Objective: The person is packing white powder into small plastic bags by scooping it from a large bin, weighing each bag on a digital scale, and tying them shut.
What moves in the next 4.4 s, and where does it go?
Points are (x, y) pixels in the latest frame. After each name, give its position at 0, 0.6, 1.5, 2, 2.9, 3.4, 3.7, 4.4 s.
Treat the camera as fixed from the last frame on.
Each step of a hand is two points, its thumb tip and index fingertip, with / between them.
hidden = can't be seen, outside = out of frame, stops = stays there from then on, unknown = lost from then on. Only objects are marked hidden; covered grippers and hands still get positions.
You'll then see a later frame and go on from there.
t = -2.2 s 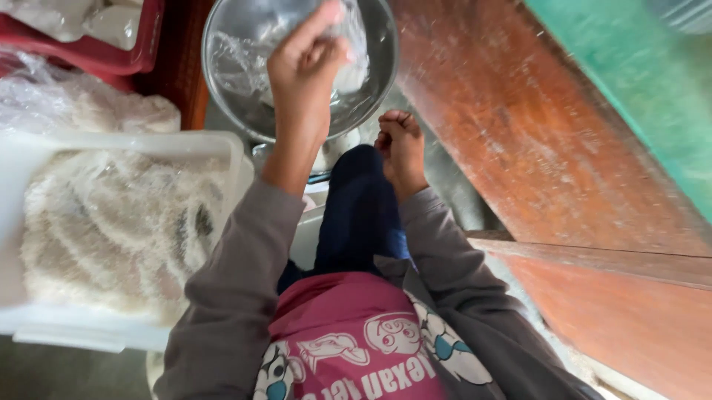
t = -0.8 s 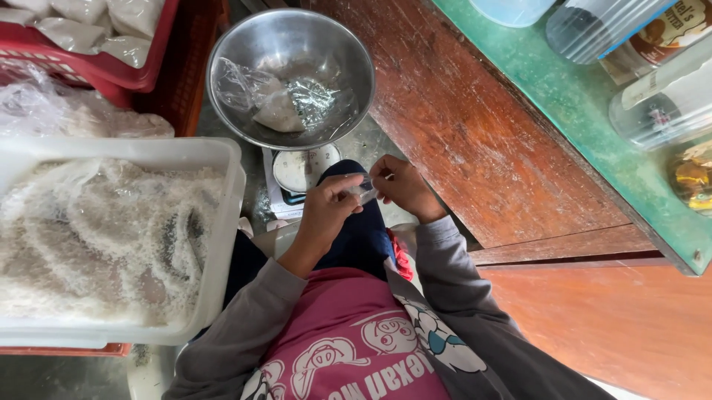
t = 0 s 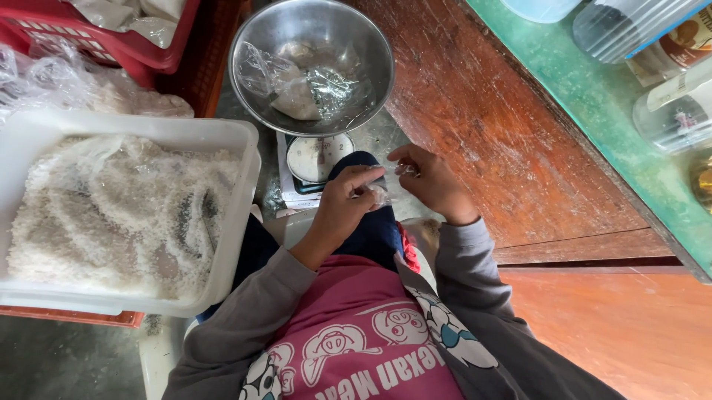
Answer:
small plastic bag of white powder: (380, 191) (383, 196) (362, 211) (349, 232) (349, 214) (353, 212) stops
left hand: (373, 194)/(382, 168) (368, 191)/(373, 164) (362, 248)/(356, 185) (361, 226)/(358, 210) (342, 248)/(352, 255) (356, 217)/(354, 214) (342, 217)/(350, 212) (343, 222)/(345, 217)
right hand: (405, 176)/(392, 156) (351, 235)/(358, 189) (349, 214)/(349, 203) (347, 216)/(348, 204) (368, 237)/(360, 212) (374, 224)/(366, 207) (379, 223)/(363, 198) (376, 225)/(367, 210)

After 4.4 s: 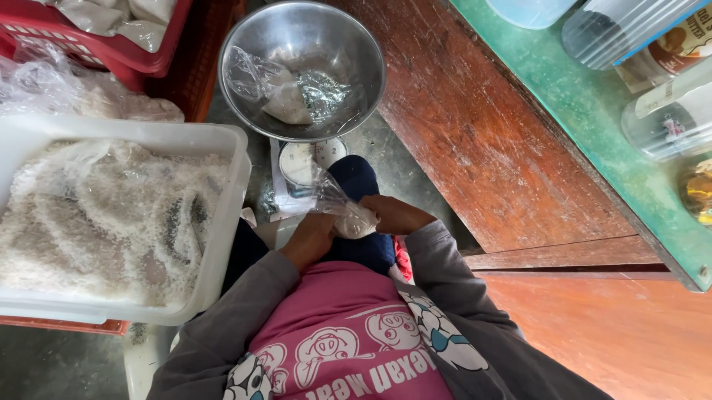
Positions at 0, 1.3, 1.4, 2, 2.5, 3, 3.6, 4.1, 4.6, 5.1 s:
small plastic bag of white powder: (348, 216) (359, 218) (359, 219) (365, 217) (371, 225) (372, 228) (364, 228) (370, 234) (376, 237) (360, 233)
left hand: (336, 224)/(338, 218) (370, 225)/(368, 221) (367, 228)/(364, 217) (364, 231)/(370, 229) (374, 245)/(366, 243) (364, 240)/(354, 238) (363, 247)/(356, 228) (360, 239)/(370, 231) (364, 230)/(375, 211) (355, 261)/(352, 195)
right hand: (369, 227)/(360, 211) (366, 224)/(353, 195) (370, 222)/(361, 207) (377, 212)/(381, 208) (385, 210)/(387, 192) (393, 213)/(391, 204) (390, 209)/(389, 206) (387, 214)/(383, 210) (360, 243)/(347, 209) (348, 237)/(344, 228)

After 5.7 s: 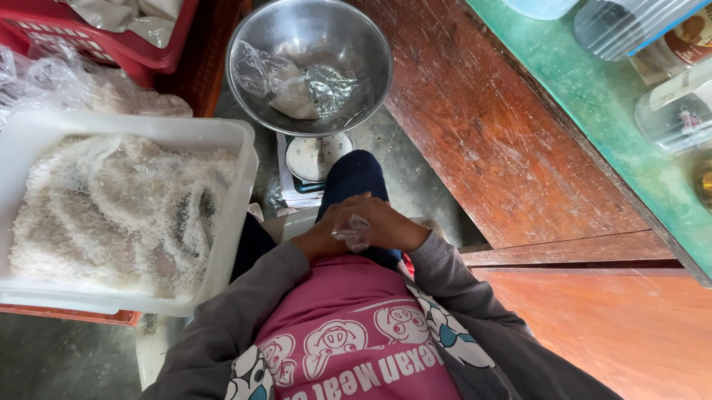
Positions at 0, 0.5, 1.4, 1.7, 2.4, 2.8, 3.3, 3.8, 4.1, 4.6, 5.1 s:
small plastic bag of white powder: (353, 230) (369, 227) (361, 227) (374, 222) (389, 219) (383, 210) (377, 217) (351, 223) (333, 236) (362, 219) (364, 222)
left hand: (375, 246)/(372, 210) (373, 241)/(377, 226) (382, 225)/(385, 221) (380, 224)/(380, 215) (382, 226)/(378, 226) (395, 240)/(387, 239) (377, 229)/(371, 235) (349, 213)/(352, 212) (349, 212)/(351, 214) (358, 212)/(358, 211) (358, 218)/(357, 218)
right hand: (342, 236)/(332, 223) (353, 233)/(343, 196) (345, 207)/(338, 216) (388, 169)/(376, 190) (410, 179)/(414, 196) (379, 186)/(372, 180) (361, 206)/(351, 191) (341, 244)/(328, 237) (335, 237)/(326, 228) (336, 251)/(340, 249) (356, 252)/(348, 253)

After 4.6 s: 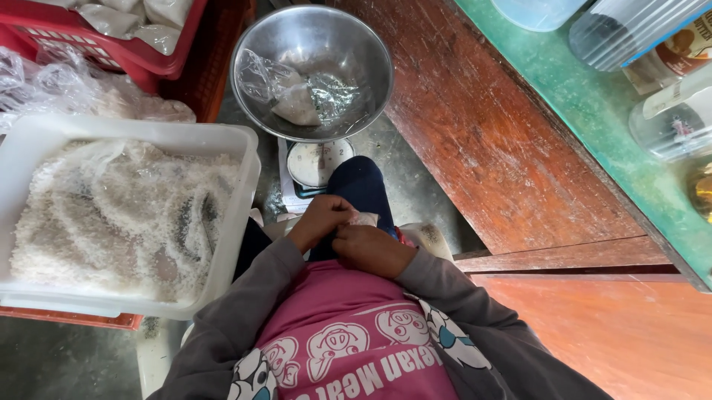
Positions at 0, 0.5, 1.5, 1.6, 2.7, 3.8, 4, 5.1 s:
small plastic bag of white powder: (360, 222) (363, 225) (380, 238) (378, 237) (359, 236) stops
left hand: (357, 216)/(357, 215) (357, 222)/(356, 222) (382, 236)/(381, 238) (377, 230)/(376, 231) (358, 219)/(358, 218) (360, 229)/(360, 224) (362, 231)/(361, 225) (358, 228)/(352, 222)
right hand: (335, 254)/(339, 252) (355, 255)/(347, 255) (364, 207)/(356, 205) (367, 204)/(359, 202) (368, 225)/(363, 223) (367, 218)/(366, 221) (364, 227)/(366, 227) (359, 222)/(357, 224)

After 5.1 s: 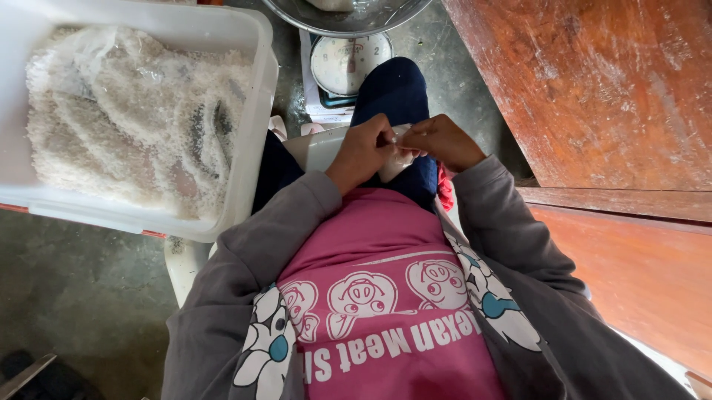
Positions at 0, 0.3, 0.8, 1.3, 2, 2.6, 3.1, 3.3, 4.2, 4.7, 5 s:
small plastic bag of white powder: (395, 159) (394, 160) (397, 160) (394, 162) (400, 160) (397, 151) outside outside outside stops
left hand: (396, 148)/(389, 139) (395, 145)/(392, 137) (393, 140)/(393, 135) (390, 141)/(392, 135) (400, 144)/(402, 135) (395, 124)/(393, 124) outside outside outside outside outside
right hand: (397, 141)/(394, 143) (401, 140)/(396, 127) (398, 142)/(396, 134) (403, 147)/(394, 143) (402, 134)/(407, 134) (410, 119)/(409, 114) (408, 129)/(407, 133) (405, 131)/(403, 135) stops

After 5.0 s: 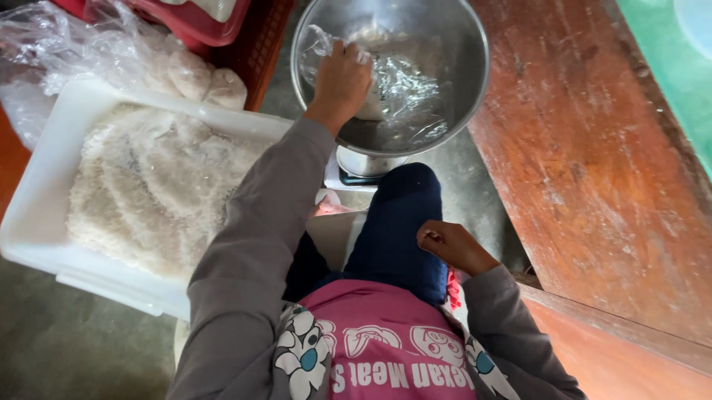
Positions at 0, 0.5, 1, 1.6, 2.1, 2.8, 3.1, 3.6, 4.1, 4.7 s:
small plastic bag of white powder: (367, 98) (376, 80) (353, 196) (398, 245) (412, 226) (414, 256) (416, 261) (412, 232) (411, 224) (425, 231)
left hand: (363, 80)/(362, 65) (364, 67)/(356, 80) (376, 192)/(367, 190) (409, 289)/(416, 231) (414, 275)/(415, 228) (399, 261)/(414, 236) (431, 305)/(448, 273) (427, 279)/(426, 245) (422, 268)/(420, 244) (428, 264)/(420, 261)
right hand: (419, 240)/(418, 245) (421, 242)/(419, 247) (396, 237)/(405, 210) (405, 251)/(393, 242) (391, 258)/(387, 251) (392, 291)/(387, 285) (435, 280)/(412, 270) (441, 292)/(430, 260) (387, 252)/(386, 240) (404, 262)/(392, 277)

